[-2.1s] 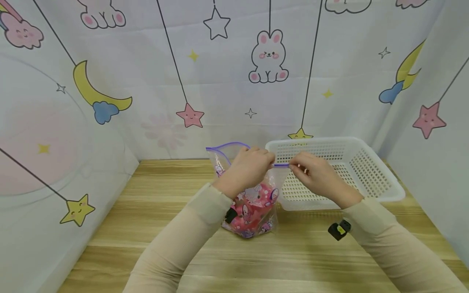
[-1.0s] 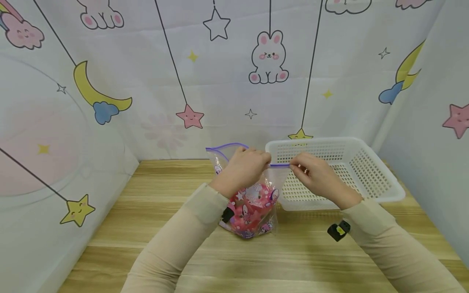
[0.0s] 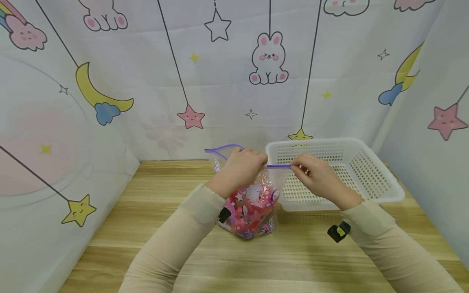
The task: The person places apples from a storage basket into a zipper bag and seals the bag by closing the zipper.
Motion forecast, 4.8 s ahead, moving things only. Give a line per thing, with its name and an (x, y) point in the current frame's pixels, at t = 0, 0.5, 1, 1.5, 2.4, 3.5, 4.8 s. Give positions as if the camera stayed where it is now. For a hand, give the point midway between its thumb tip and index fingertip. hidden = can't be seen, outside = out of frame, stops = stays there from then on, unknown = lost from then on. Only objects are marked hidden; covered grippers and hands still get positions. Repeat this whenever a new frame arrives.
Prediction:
left hand: (261, 166) (259, 166) (257, 166) (256, 166) (252, 166) (248, 166) (238, 165)

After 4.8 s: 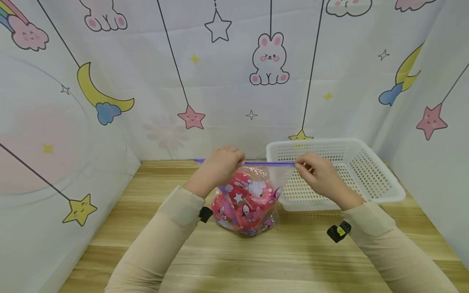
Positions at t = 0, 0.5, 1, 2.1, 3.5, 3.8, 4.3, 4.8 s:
left hand: (238, 165) (236, 164) (232, 164) (226, 164) (217, 163) (216, 163) (212, 163) (207, 162)

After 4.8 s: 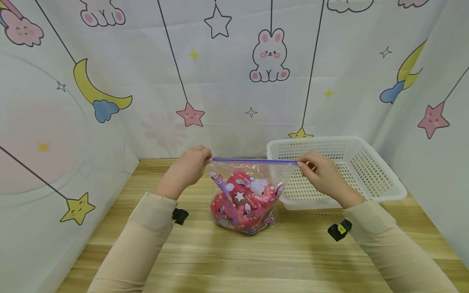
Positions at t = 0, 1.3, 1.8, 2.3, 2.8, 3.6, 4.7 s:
printed zipper bag with apples: (245, 194) (245, 193) (244, 193) (241, 193) (238, 191) (236, 185) (235, 178)
left hand: (207, 161) (199, 160) (196, 160) (193, 162) (192, 160) (199, 169) (233, 203)
right hand: (293, 164) (294, 164) (291, 161) (284, 161) (258, 185) (242, 205) (239, 201)

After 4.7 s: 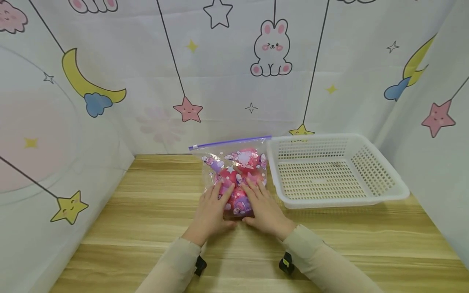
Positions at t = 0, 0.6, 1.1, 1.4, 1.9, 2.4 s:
left hand: (232, 202) (224, 196) (220, 197) (219, 196) (218, 199) (219, 200)

